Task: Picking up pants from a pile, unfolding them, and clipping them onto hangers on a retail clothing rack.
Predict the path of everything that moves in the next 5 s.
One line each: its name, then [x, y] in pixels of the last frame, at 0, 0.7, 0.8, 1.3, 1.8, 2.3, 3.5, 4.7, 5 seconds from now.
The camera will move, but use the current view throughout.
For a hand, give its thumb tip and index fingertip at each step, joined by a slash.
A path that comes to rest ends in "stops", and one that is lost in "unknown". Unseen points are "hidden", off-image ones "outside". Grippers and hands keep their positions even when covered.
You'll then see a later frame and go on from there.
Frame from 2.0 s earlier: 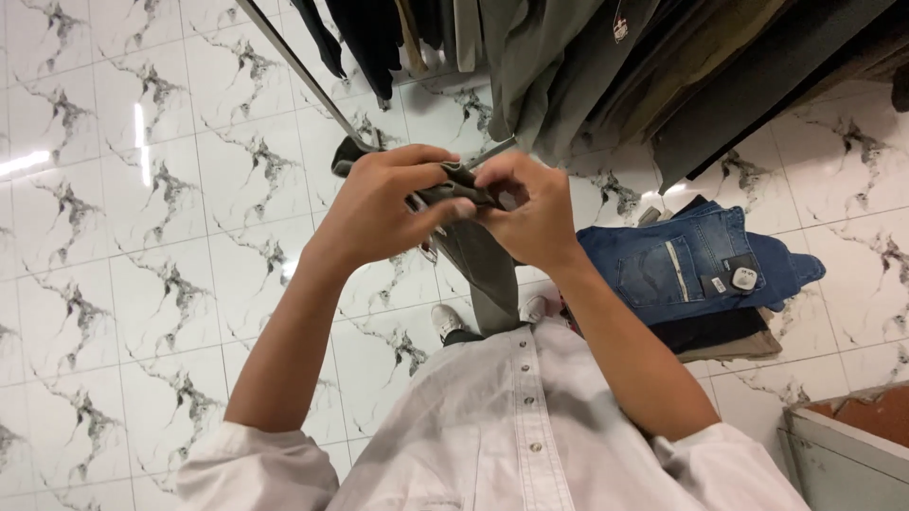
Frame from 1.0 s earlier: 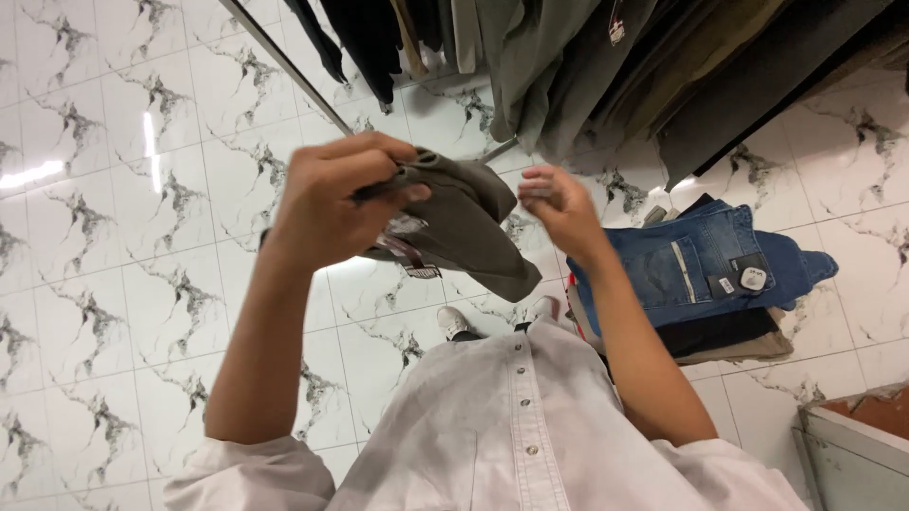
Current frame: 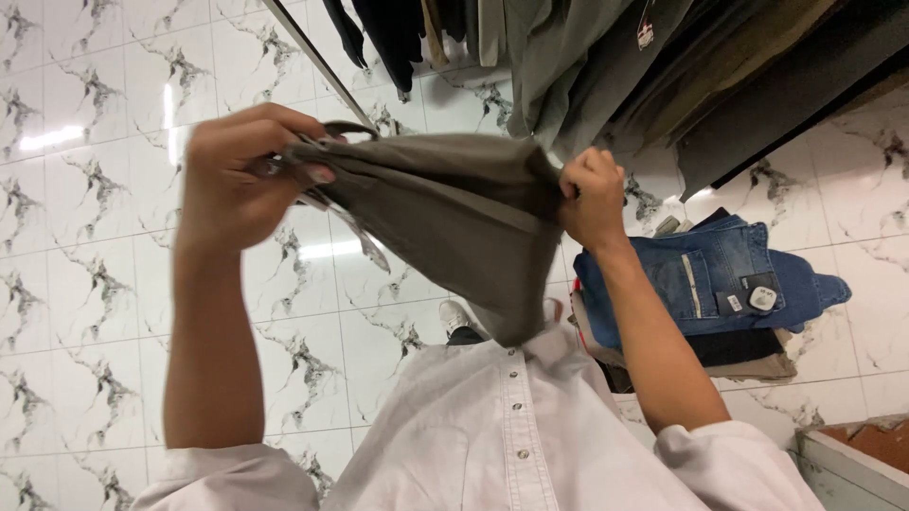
olive green pants: [462, 220] [481, 232] [478, 228] [422, 161] [446, 113] [435, 137] [477, 76] outside outside
left hand: [336, 165]/[320, 166] [390, 250]/[394, 193] [364, 213]/[369, 194] [293, 86]/[260, 96] [337, 119]/[300, 67] [317, 99]/[344, 81] outside/[397, 1] [506, 5]/outside outside
right hand: [578, 200]/[573, 199] [573, 144]/[582, 121] [589, 112]/[599, 99] [711, 22]/outside unknown

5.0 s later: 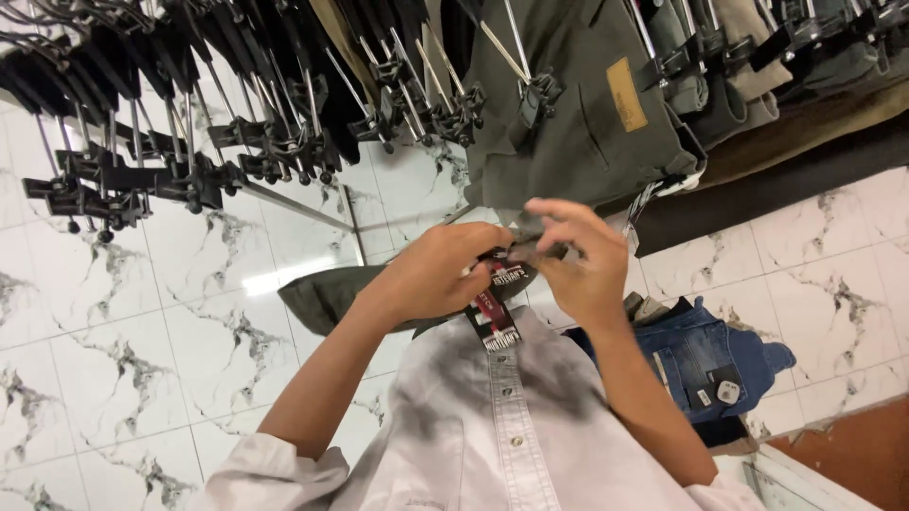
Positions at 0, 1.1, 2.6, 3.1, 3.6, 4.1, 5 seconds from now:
olive green pants: [348, 294] [461, 307] [466, 298] [392, 253] [414, 238] [439, 254] [391, 408]
metal hanger with black clips: [511, 17] [511, 17] [511, 17] outside outside [705, 82] outside
left hand: [484, 266]/[508, 251] [489, 255]/[506, 253] [494, 265]/[483, 249] [489, 267]/[469, 263] [503, 254]/[483, 252] [520, 258]/[510, 251] [506, 431]/[488, 410]
right hand: [515, 237]/[539, 251] [510, 273]/[532, 255] [535, 168]/[530, 192] [493, 9]/outside outside [656, 144]/[641, 117] [503, 440]/[519, 399]

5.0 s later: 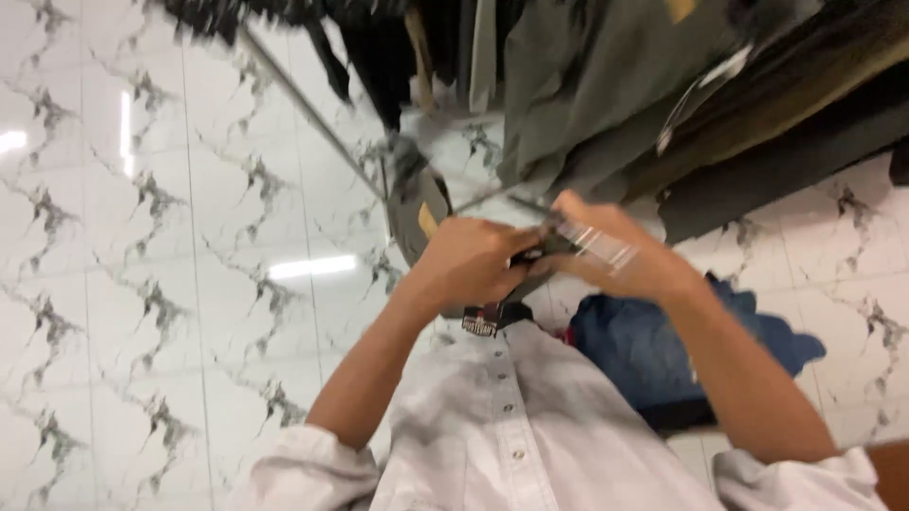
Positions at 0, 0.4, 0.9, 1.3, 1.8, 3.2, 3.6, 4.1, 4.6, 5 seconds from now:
olive green pants: [433, 234] [434, 357] [482, 345] [570, 343] [612, 377] [580, 438] [575, 424] [565, 433] [569, 419] [576, 336]
metal hanger with black clips: [537, 213] [487, 344] [657, 375] [795, 408] [803, 435] outside outside outside outside [746, 471]
left hand: [541, 269]/[525, 252] [420, 370]/[429, 312] [396, 289]/[390, 280] [513, 265]/[517, 267] [620, 335]/[642, 286] [517, 356]/[525, 324] [552, 363]/[539, 352] [568, 374]/[553, 369] [569, 367]/[552, 360] [625, 392]/[622, 411]
right hand: [539, 269]/[559, 229] [514, 331]/[532, 324] [631, 344]/[668, 336] [701, 368]/[753, 360] [714, 386]/[689, 328] [640, 368]/[605, 329] [608, 378]/[602, 340] [586, 387]/[582, 350] [573, 384]/[571, 326] [599, 341]/[571, 347]

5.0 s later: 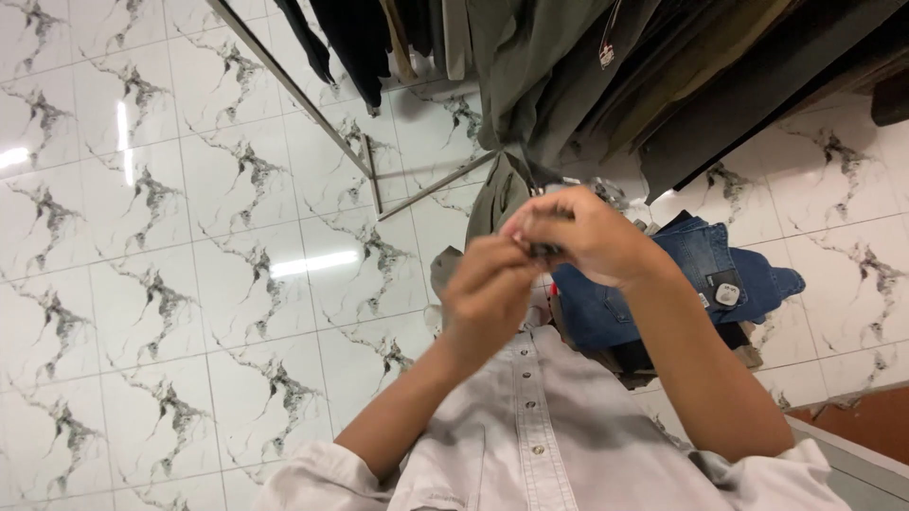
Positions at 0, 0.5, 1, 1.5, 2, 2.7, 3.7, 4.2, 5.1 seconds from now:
olive green pants: [497, 213] [516, 219] [545, 260] [570, 258] [566, 247] [510, 242] [545, 225] [524, 256] [502, 241]
metal hanger with black clips: [547, 185] [525, 150] [523, 162] [579, 148] [588, 144] [596, 163] [567, 147] [598, 211] [562, 218]
left hand: [541, 256]/[540, 274] [521, 255]/[519, 249] [528, 224]/[518, 183] [445, 238]/[464, 225] [423, 244]/[427, 221] [408, 186]/[381, 180] [441, 215]/[415, 158] [501, 219]/[502, 219] [526, 272]/[453, 225]
right hand: [517, 215]/[501, 234] [541, 261]/[519, 244] [603, 248]/[599, 251] [666, 239]/[662, 188] [675, 224]/[668, 177] [670, 221]/[665, 185] [664, 186]/[656, 157] [646, 243]/[649, 211] [553, 234]/[560, 222]

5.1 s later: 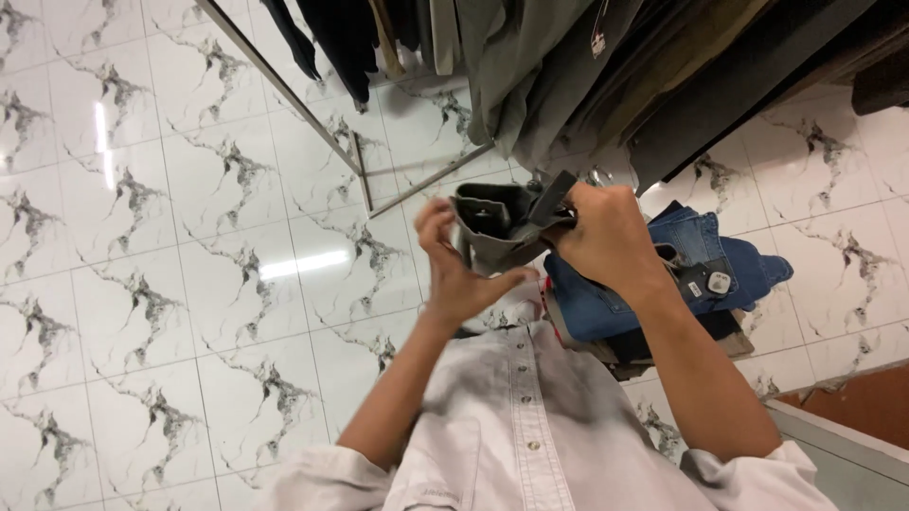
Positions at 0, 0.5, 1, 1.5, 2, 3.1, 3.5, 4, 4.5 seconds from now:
olive green pants: [500, 230] [532, 240] [539, 254] [525, 246] [525, 231] [602, 186] [602, 215] [632, 200] [588, 220]
metal hanger with black clips: [561, 206] [578, 199] [587, 178] [556, 175] [562, 171] [720, 66] [712, 92] [854, 59] [736, 101]
left hand: [525, 261]/[451, 214] [499, 223]/[511, 219] [496, 235]/[503, 231] [488, 234]/[488, 230] [504, 203]/[499, 189] [466, 243]/[468, 234] [474, 246]/[481, 245] [448, 225]/[449, 232] [448, 236]/[442, 239]
right hand: [551, 223]/[559, 210] [555, 223]/[572, 229] [553, 201]/[544, 180] [517, 188]/[528, 201] [520, 195]/[533, 187] [621, 112]/[648, 95] [619, 132]/[658, 114] [752, 68]/[770, 52] [654, 118]/[680, 109]

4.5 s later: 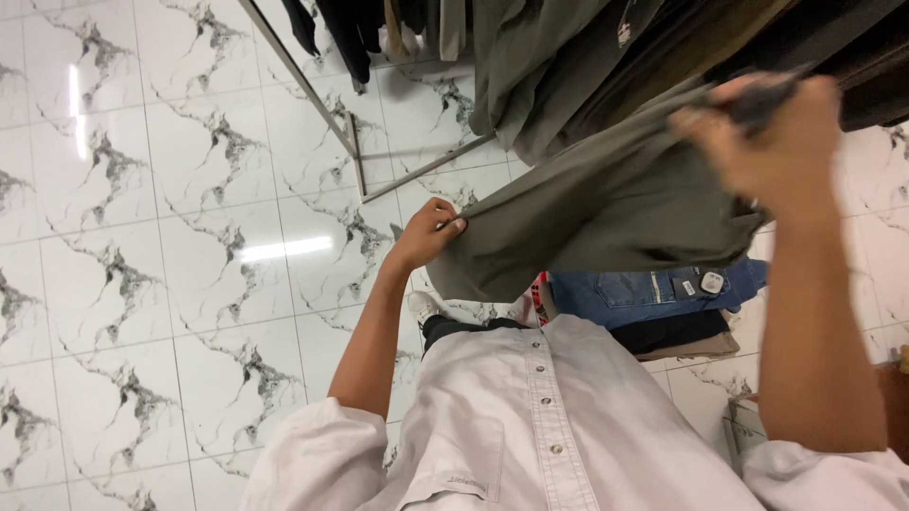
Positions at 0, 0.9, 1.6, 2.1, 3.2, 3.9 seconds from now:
olive green pants: [604, 213] [551, 224] [504, 207] [516, 199] [519, 218] [520, 222]
metal hanger with black clips: [764, 99] [678, 188] [625, 181] [666, 174] [651, 197] [666, 183]
left hand: [457, 223]/[450, 226] [492, 185]/[499, 174] [479, 189]/[470, 185] [485, 168]/[489, 163] [484, 186]/[490, 183] [495, 177]/[504, 176]
right hand: [680, 113]/[706, 105] [603, 174]/[593, 166] [560, 191]/[553, 161] [570, 163]/[560, 140] [561, 183]/[553, 158] [532, 192]/[546, 167]

